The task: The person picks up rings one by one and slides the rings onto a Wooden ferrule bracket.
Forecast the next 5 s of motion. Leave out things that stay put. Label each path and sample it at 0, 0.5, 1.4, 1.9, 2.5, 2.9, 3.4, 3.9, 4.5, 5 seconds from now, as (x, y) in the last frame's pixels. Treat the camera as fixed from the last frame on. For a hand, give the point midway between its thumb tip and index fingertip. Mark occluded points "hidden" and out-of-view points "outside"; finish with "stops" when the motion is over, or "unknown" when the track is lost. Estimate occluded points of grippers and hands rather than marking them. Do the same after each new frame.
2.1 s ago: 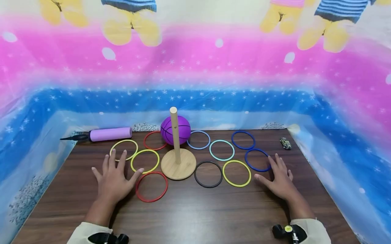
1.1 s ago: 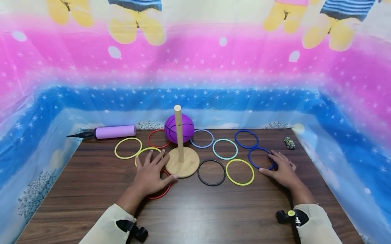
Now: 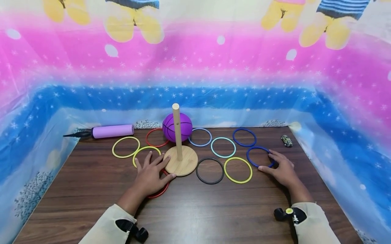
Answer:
dark blue ring: (260, 157) (261, 154) (255, 143) (244, 137) (228, 127) (216, 117) (201, 105) (188, 103) (185, 107) (181, 113)
right hand: (257, 158) (258, 155) (252, 145) (242, 140) (227, 131) (216, 121) (202, 111) (191, 109) (189, 112) (185, 115)

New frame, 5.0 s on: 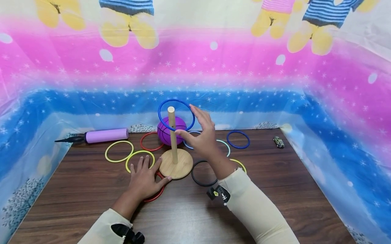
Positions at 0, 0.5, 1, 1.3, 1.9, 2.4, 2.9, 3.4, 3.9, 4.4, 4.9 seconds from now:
dark blue ring: (177, 116) (177, 131) (178, 143) (177, 149) (176, 156) (176, 160) stops
right hand: (181, 118) (180, 131) (180, 143) (179, 147) (179, 153) (177, 156) (176, 159) (175, 161) (177, 159) (188, 157) (200, 151)

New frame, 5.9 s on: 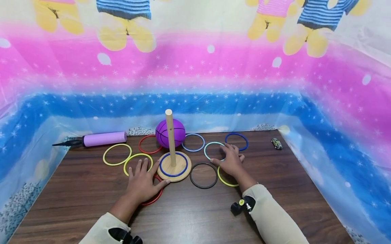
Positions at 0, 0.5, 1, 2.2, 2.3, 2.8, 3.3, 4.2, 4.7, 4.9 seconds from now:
pale turquoise ring: (216, 152) (216, 152) (215, 152) (215, 142) (215, 142) (212, 140) (206, 138) (197, 125) (185, 117) (179, 116)
right hand: (211, 151) (211, 151) (211, 151) (213, 145) (213, 144) (211, 143) (207, 141) (198, 129) (188, 122) (182, 122)

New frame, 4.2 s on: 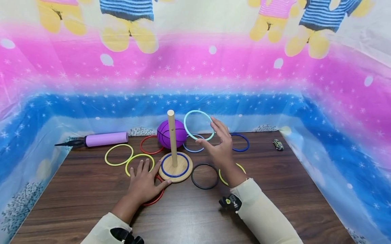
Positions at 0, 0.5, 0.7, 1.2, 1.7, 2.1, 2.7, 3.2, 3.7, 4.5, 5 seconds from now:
pale turquoise ring: (199, 125) (188, 117) (181, 116) (175, 127) (176, 139) (176, 147) (175, 153) (175, 159) (175, 162) stops
right hand: (200, 129) (190, 123) (184, 122) (178, 130) (177, 141) (179, 146) (178, 152) (176, 158) (176, 160) stops

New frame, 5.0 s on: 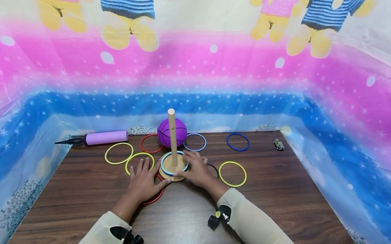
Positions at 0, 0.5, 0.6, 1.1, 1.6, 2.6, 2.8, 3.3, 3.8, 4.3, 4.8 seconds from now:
right hand: (176, 162) (176, 162) (176, 162) (181, 157) (191, 146) (193, 143) (194, 144) (194, 146) (194, 144) (198, 144) (202, 140)

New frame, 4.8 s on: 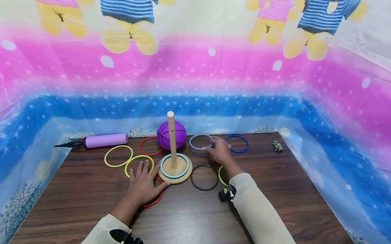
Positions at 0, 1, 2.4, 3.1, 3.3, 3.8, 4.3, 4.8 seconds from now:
light periwinkle blue ring: (201, 142) (202, 131) (190, 112) (176, 125) (175, 129) (175, 139) (173, 148) (173, 155)
right hand: (202, 142) (203, 135) (194, 120) (182, 133) (181, 137) (181, 146) (180, 154) (180, 158)

